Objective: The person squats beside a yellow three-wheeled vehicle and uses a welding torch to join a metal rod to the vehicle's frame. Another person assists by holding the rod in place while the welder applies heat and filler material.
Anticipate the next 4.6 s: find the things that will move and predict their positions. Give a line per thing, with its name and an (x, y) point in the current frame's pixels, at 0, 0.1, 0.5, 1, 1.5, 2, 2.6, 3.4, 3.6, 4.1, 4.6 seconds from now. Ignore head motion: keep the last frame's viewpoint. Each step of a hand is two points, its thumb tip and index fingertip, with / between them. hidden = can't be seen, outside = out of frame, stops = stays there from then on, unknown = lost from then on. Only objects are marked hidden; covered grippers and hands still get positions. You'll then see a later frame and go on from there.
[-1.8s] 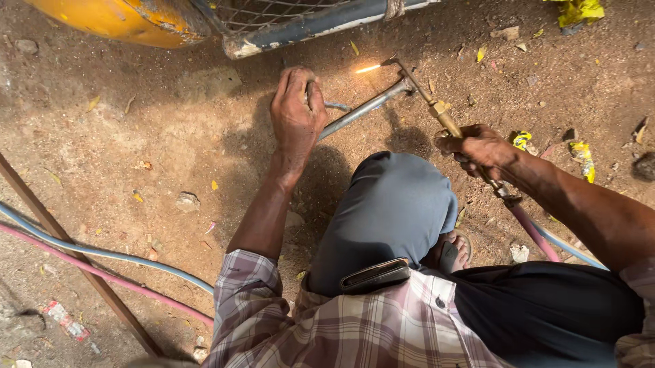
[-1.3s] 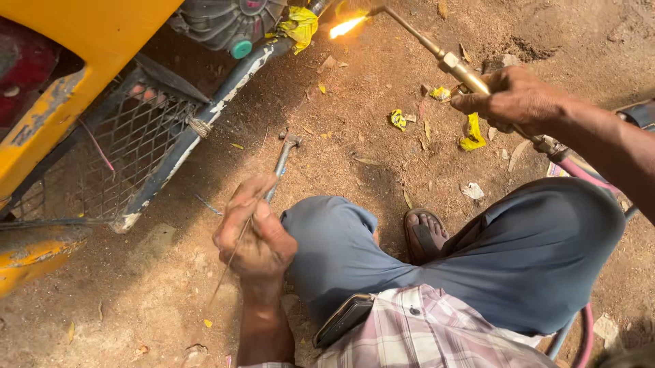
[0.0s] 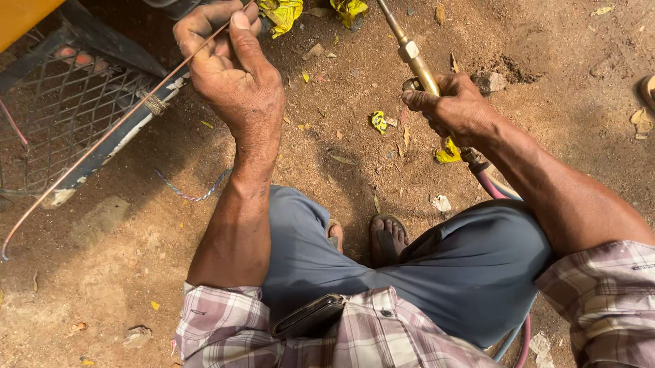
thin copper filler rod: (141, 102) (141, 98) (140, 77) (144, 74) (144, 73) (137, 77) (143, 77) (144, 71) (144, 74) (144, 74) (138, 72)
right hand: (412, 100)/(419, 109) (411, 98)/(419, 110) (410, 88)/(410, 100) stops

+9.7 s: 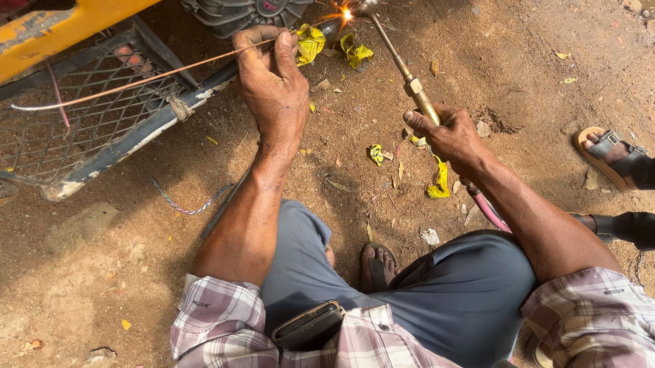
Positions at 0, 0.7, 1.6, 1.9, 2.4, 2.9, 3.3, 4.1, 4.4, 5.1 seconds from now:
thin copper filler rod: (176, 72) (184, 69) (185, 70) (189, 71) (192, 72) (195, 72) (197, 72) (205, 74) stops

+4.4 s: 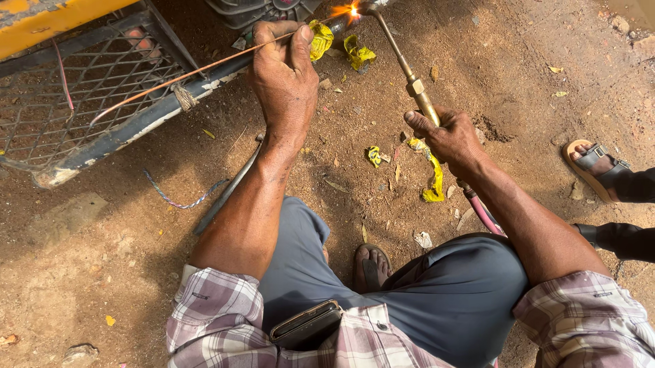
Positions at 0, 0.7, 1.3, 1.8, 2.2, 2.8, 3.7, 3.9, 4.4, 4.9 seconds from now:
brass gas welding torch: (417, 90) (418, 90) (416, 89) (416, 90) (416, 91) (418, 92) (418, 91) (419, 100) (417, 106) (419, 108)
thin copper filler rod: (212, 65) (217, 66) (208, 67) (218, 69) (220, 70) (224, 72) (405, 26) (351, 24) (379, 39) (358, 32)
left hand: (305, 31)/(297, 31) (307, 32)/(298, 31) (305, 32)/(298, 30) (306, 35)/(297, 34) (308, 35)/(300, 35) (309, 34)/(301, 34) (434, 70)/(417, 98) (443, 72)/(432, 97) (423, 74)/(424, 91) (423, 76)/(421, 99)
right hand: (411, 119)/(415, 129) (412, 119)/(414, 128) (411, 117)/(414, 128) (410, 120)/(413, 124) (411, 120)/(413, 124) (412, 121)/(416, 128) (414, 132)/(419, 126) (410, 139)/(420, 130) (401, 147)/(423, 137) (408, 145)/(426, 133)

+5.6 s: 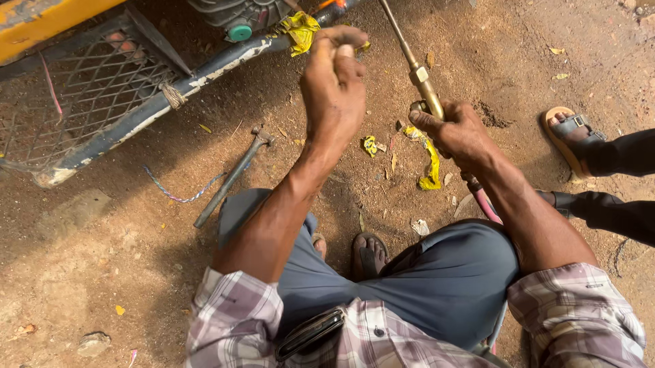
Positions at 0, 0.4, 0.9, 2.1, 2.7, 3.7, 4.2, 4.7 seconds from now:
thin copper filler rod: (299, 10) (169, 70) (190, 61) (204, 66) stops
left hand: (347, 58)/(355, 46) (272, 38)/(258, 31) (280, 26)/(272, 22) (284, 28)/(277, 23) stops
right hand: (416, 120)/(422, 128) (409, 120)/(422, 132) (409, 109)/(410, 118) (406, 110)/(413, 121) (406, 110)/(415, 122) (408, 111)/(411, 113) stops

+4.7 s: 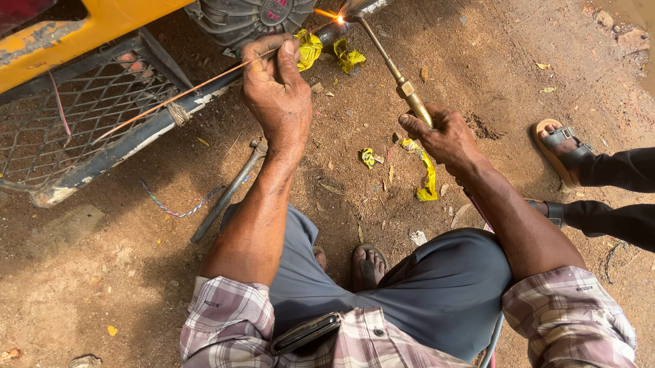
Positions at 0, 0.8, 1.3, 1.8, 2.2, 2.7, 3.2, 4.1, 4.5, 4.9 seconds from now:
thin copper filler rod: (210, 81) (207, 80) (188, 85) (208, 81) (207, 81) (211, 79) (212, 79) (211, 86) stops

